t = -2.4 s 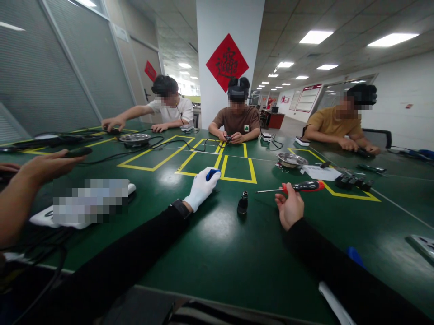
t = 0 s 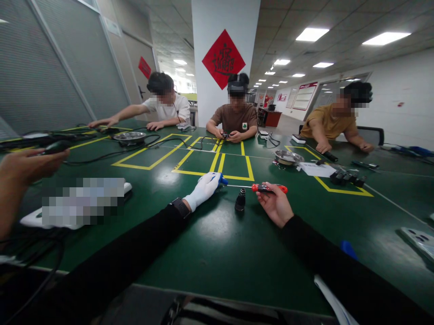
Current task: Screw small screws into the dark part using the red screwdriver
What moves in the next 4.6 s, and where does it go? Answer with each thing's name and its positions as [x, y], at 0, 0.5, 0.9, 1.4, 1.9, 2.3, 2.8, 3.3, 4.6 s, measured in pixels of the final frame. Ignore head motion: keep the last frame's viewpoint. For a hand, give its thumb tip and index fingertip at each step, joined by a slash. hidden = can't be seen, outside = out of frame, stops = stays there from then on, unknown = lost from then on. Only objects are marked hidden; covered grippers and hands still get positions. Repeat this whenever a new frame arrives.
red and black screwdriver: [263, 188] [264, 188] [257, 197] [254, 199] [257, 197] [259, 202] [254, 190] [255, 191] [261, 204]
left hand: [219, 174]/[224, 182] [226, 181]/[224, 181] [216, 172]/[216, 173] [230, 178]/[231, 186] [242, 190]/[238, 202] [245, 198]/[241, 176] [243, 206]/[244, 189] [243, 208]/[245, 191] [248, 211]/[244, 186]
right hand: [267, 183]/[266, 185] [267, 183]/[267, 186] [254, 202]/[250, 197] [258, 196]/[249, 194] [246, 200]/[245, 200] [257, 188]/[258, 190] [246, 201]/[244, 201] [248, 203]/[244, 205] [265, 197]/[255, 198]

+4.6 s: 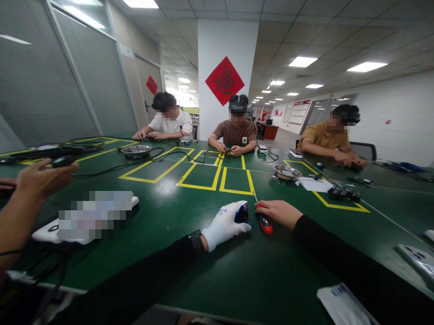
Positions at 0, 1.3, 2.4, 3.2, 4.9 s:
red and black screwdriver: [263, 219] [289, 200] [285, 207] [276, 192] hidden
left hand: [252, 227]/[248, 202] [248, 224]/[251, 206] [250, 222]/[250, 209] [250, 220]/[247, 220] [248, 217]/[248, 211]
right hand: [267, 213]/[257, 213] [275, 207]/[272, 198] [269, 214]/[262, 202] [263, 201]/[266, 196] unknown

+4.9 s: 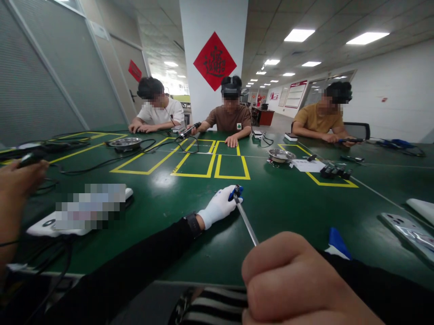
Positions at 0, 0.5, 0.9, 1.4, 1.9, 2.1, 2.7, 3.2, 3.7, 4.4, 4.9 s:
red and black screwdriver: hidden hidden hidden [281, 166] [278, 182] [272, 185] [272, 182] [270, 178] [267, 177] [265, 180] [268, 176]
left hand: [241, 199]/[242, 194] [241, 200]/[242, 193] [240, 200]/[242, 192] [240, 203]/[240, 188] [241, 205]/[235, 181] [241, 202]/[240, 191] [241, 200]/[239, 195] [241, 201]/[240, 198] [241, 201]/[240, 200] [240, 201]/[241, 199] [240, 200]/[241, 196]

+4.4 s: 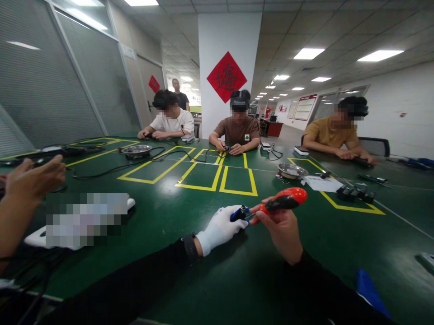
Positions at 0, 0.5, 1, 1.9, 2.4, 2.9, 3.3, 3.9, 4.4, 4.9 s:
red and black screwdriver: [276, 203] [280, 199] [276, 207] [281, 199] [281, 202] [283, 203] [283, 203] [286, 204] [282, 199] [284, 202]
left hand: [246, 223]/[247, 220] [246, 222]/[247, 217] [247, 222]/[247, 217] [248, 223]/[246, 216] [246, 228]/[246, 206] [248, 228]/[246, 213] [249, 226]/[247, 210] [249, 226]/[246, 215] stops
right hand: [259, 211]/[263, 203] [262, 207]/[267, 199] [258, 216]/[260, 215] [266, 208]/[268, 198] [261, 210]/[270, 204] [262, 211]/[271, 205] [263, 210]/[271, 205] [262, 210]/[269, 207] [270, 209]/[267, 202] [273, 209]/[270, 203]

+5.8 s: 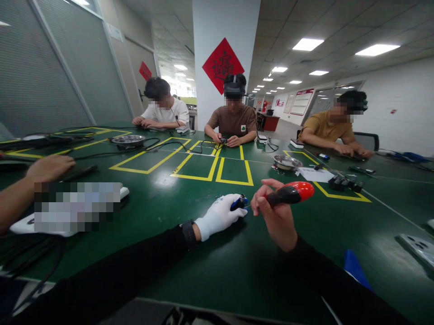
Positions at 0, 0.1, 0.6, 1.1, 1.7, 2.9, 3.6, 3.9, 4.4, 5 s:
red and black screwdriver: [282, 195] [276, 192] [276, 191] [278, 184] [282, 188] [286, 189] [287, 196] [289, 195] [292, 193] [271, 193]
left hand: [245, 210]/[243, 206] [246, 211]/[244, 207] [245, 210]/[244, 206] [245, 210]/[244, 205] [246, 210]/[244, 207] [245, 210]/[244, 204] [244, 213]/[242, 188] [243, 214]/[239, 183] [206, 166]/[222, 168] [203, 167]/[218, 175]
right hand: [260, 197]/[264, 186] [263, 196]/[261, 186] [264, 198]/[259, 187] [264, 193]/[263, 181] [260, 197]/[263, 194] [262, 192]/[268, 194] [284, 188]/[286, 196] [286, 187]/[286, 196] [283, 184]/[283, 191] [263, 190]/[267, 187]

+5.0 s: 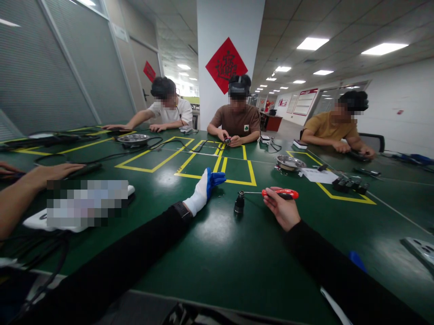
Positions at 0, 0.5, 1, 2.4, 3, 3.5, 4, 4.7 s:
red and black screwdriver: [275, 193] [260, 194] [268, 189] [258, 206] [256, 208] [255, 207] [250, 207] [254, 206]
left hand: [208, 167]/[222, 174] [208, 167]/[221, 173] [230, 190]/[227, 177] [246, 211]/[245, 218] [245, 210]/[244, 221] [247, 209]/[242, 181] [242, 211]/[245, 188] [243, 211]/[247, 193]
right hand: [267, 190]/[271, 188] [262, 191]/[262, 190] [274, 188]/[273, 187] [253, 212]/[248, 208] [250, 212]/[246, 210] [255, 201]/[255, 200] [249, 207]/[248, 207] [247, 206]/[248, 206]

